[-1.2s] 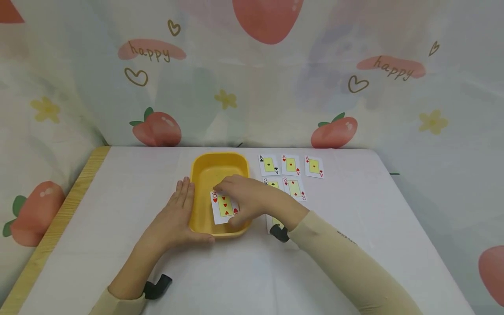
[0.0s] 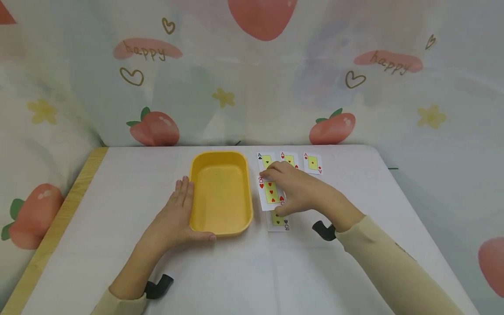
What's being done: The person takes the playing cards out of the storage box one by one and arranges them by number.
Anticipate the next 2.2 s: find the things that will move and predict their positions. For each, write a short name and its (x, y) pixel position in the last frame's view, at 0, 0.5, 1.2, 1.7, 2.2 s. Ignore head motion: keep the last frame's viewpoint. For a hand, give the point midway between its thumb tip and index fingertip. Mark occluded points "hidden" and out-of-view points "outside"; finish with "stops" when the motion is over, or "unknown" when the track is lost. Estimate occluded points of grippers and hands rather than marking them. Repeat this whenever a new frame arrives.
red hearts playing card: (272, 192) (287, 197) (301, 212) stops
right hand: (278, 191) (292, 197) (306, 211) (306, 214) (306, 206)

